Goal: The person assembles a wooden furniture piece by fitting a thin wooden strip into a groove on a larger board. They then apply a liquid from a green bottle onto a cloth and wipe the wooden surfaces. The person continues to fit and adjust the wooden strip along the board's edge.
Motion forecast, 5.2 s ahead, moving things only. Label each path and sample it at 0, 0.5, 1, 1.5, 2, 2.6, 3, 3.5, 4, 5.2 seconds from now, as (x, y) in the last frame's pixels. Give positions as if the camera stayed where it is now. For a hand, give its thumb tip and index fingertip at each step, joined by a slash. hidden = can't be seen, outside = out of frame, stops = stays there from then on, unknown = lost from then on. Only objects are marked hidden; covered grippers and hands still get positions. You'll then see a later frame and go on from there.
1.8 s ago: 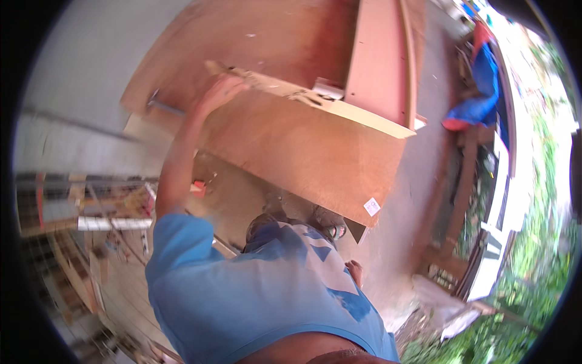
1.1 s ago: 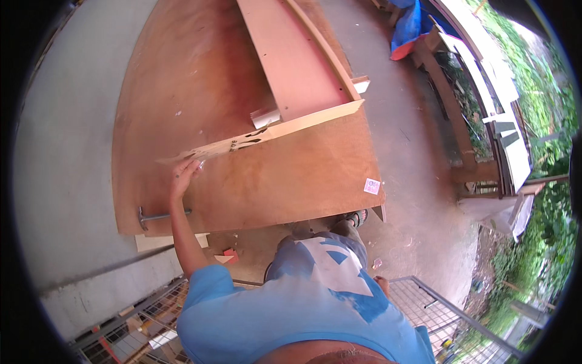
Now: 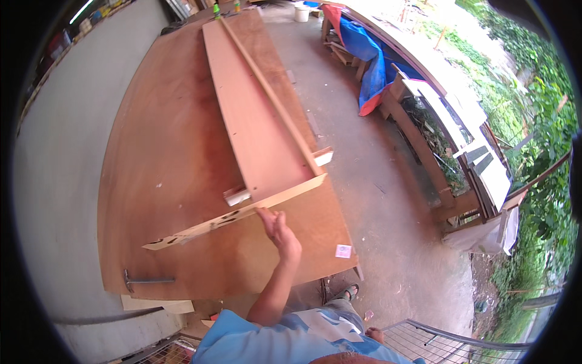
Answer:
left hand: (281, 212)/(256, 206) (275, 189)/(253, 187) (322, 189)/(310, 179) (376, 145)/(368, 143) (331, 151)/(325, 157) (315, 126)/(316, 130) (290, 72)/(288, 76) (280, 40)/(277, 41) (229, 20)/(223, 19) (218, 24)/(216, 26)
right hand: (367, 328)/(368, 324) (399, 316)/(398, 313) (425, 250)/(423, 248) (417, 197)/(417, 202) (400, 156)/(401, 159) (360, 70)/(360, 72) (356, 79)/(356, 81) (331, 49)/(334, 51) (258, 15)/(255, 12) (248, 15)/(244, 12)

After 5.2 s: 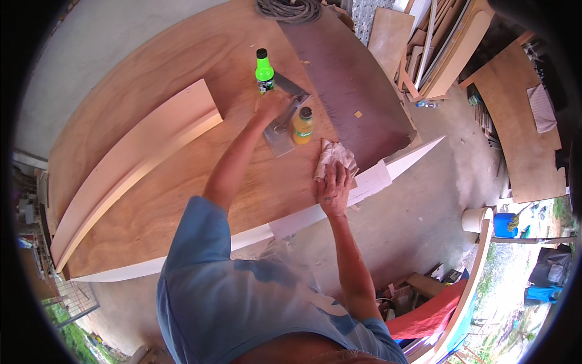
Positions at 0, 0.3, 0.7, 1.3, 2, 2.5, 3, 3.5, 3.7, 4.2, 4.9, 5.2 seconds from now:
green plastic bottle: (265, 73) (265, 73) (265, 73) (265, 73) (265, 73) (269, 69) (222, 120) (207, 247) (187, 268) (274, 283) (261, 336) (236, 363)
crumpled beige cloth: (336, 160) (336, 160) (342, 162) (337, 161) (360, 218) (374, 305) (361, 253) (219, 241) (196, 260) (266, 269) (250, 346) (235, 333)
metal try square: (295, 95) (293, 93) (299, 94) (305, 65) (382, 225) (396, 313) (402, 260) (264, 178) (270, 161) (263, 167) stops
left hand: (285, 102)/(280, 99) (285, 110)/(287, 103) (289, 115)/(290, 92) (299, 62)/(300, 59) (341, 233)/(353, 231) (280, 76)/(260, 66) (241, 135)/(239, 116) (217, 274)/(214, 240) (197, 292)/(191, 256) (287, 308)/(277, 283) (279, 359)/(262, 329) outside/(235, 360)
right hand: (322, 179)/(331, 164) (321, 179)/(329, 165) (323, 179)/(330, 165) (323, 178)/(330, 164) (380, 228)/(374, 219) (380, 322)/(388, 313) (386, 277)/(389, 262) (288, 181)/(271, 182) (281, 162)/(276, 162) (293, 245)/(260, 249) (271, 343)/(241, 319) (248, 321)/(236, 306)

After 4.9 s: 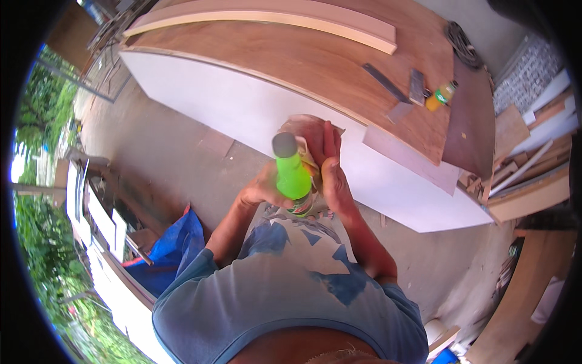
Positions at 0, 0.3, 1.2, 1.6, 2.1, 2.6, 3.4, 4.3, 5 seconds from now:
green plastic bottle: (294, 177) (206, 190) (194, 143) (209, 140) (228, 123) (232, 148) (303, 134) (442, 114) (439, 110)
crumpled beige cloth: (309, 146) (266, 160) (261, 166) (275, 162) (286, 163) (301, 169) (332, 164) (435, 214) (413, 156)
metal try square: (396, 95) (396, 95) (396, 95) (396, 95) (396, 95) (396, 95) (396, 95) (396, 95) (334, 98)
left hand: (290, 208)/(309, 166) (204, 218)/(232, 177) (199, 141)/(210, 131) (212, 135)/(225, 126) (224, 117)/(238, 107) (227, 136)/(240, 130) (289, 136)/(302, 116) (425, 129)/(426, 103) (335, 104)/(334, 93)
right hand: (332, 163)/(313, 133) (295, 156)/(291, 144) (280, 168)/(260, 153) (289, 164)/(276, 146) (301, 175)/(291, 154) (320, 177)/(307, 156) (350, 171)/(344, 150) (449, 222)/(448, 206) (422, 148)/(426, 140)

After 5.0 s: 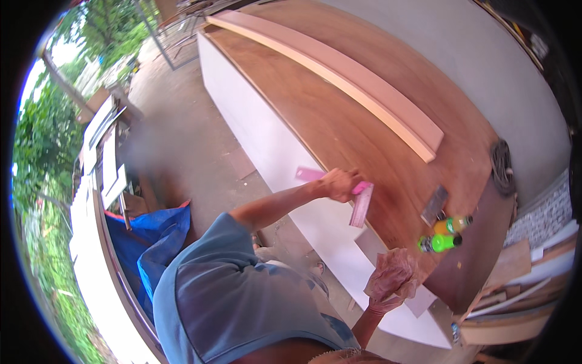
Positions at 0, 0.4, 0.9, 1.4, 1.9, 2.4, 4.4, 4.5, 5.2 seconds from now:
crumpled beige cloth: (393, 276) (294, 186) (229, 120) (189, 79) (179, 69) (179, 50) (213, 27) stops
metal try square: (353, 188) (206, 201) (179, 232) (157, 170) (150, 154) (143, 100) outside outside outside
left hand: (352, 193)/(356, 182) (202, 211)/(201, 213) (183, 243)/(187, 248) (166, 172)/(172, 176) (158, 155)/(160, 159) (146, 103)/(146, 107) outside/(256, 2) outside/(259, 1) outside/(294, 0)
right hand: (404, 272)/(413, 265) (312, 175)/(300, 169) (239, 110)/(229, 106) (199, 71)/(190, 71) (186, 63)/(180, 63) (186, 46)/(183, 46) (213, 24)/(215, 30) stops

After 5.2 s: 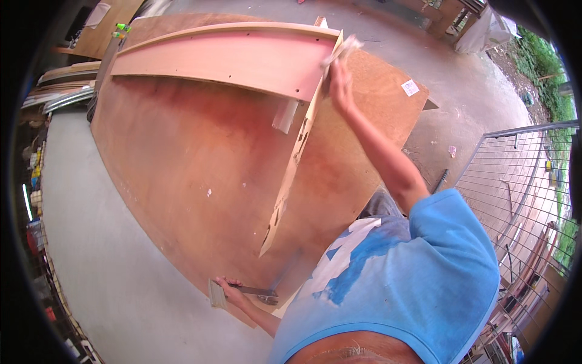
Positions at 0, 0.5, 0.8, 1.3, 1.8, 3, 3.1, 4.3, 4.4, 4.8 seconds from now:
crumpled beige cloth: (340, 52) (331, 68) (335, 55) (332, 64) (329, 57) (332, 76) (341, 45) (338, 63) (338, 63) (354, 85)
metal try square: (235, 290) (231, 284) (235, 287) (247, 302) (250, 306) (247, 277) (248, 276) (253, 280) stops
left hand: (214, 278)/(224, 277) (211, 276)/(220, 276) (214, 281)/(223, 282) (222, 301)/(231, 298) (227, 303)/(236, 301) (236, 268)/(246, 267) (236, 268)/(246, 266) (240, 273)/(245, 271) (241, 274)/(246, 272) (243, 277)/(249, 276)
right hand: (334, 65)/(328, 58) (329, 72)/(324, 66) (326, 68)/(320, 66) (324, 77)/(320, 67) (324, 73)/(319, 66) (329, 77)/(326, 73) (335, 59)/(328, 58) (334, 68)/(329, 62) (335, 67)/(332, 60) (348, 81)/(347, 72)

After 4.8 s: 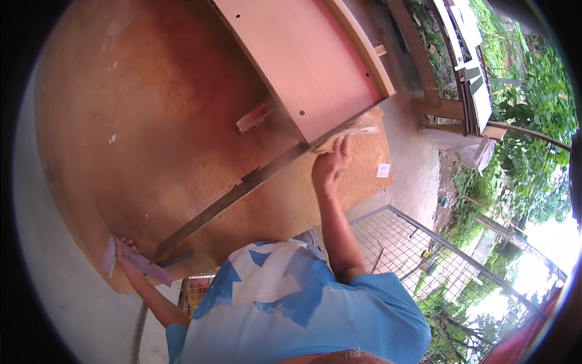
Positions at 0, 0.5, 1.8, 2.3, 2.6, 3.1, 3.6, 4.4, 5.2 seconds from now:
crumpled beige cloth: (347, 135) (395, 105) (352, 136) (338, 130) (354, 124) (350, 177) (362, 154) (362, 110) (356, 107)
metal try square: (129, 255) (126, 259) (132, 192) stops
left hand: (117, 240)/(122, 238) (115, 244)/(121, 243) (95, 127)/(84, 126) (327, 37)/(342, 43) (339, 45)/(350, 49) (353, 59)/(351, 51) (357, 58)/(352, 50) (334, 38)/(347, 45) (340, 35)/(342, 39)
right hand: (348, 129)/(351, 115) (373, 116)/(373, 103) (364, 139)/(357, 126) (349, 136)/(333, 119) (357, 135)/(348, 117) (318, 199)/(309, 188) (328, 152)/(322, 141) (356, 110)/(376, 100) (356, 104)/(367, 99)

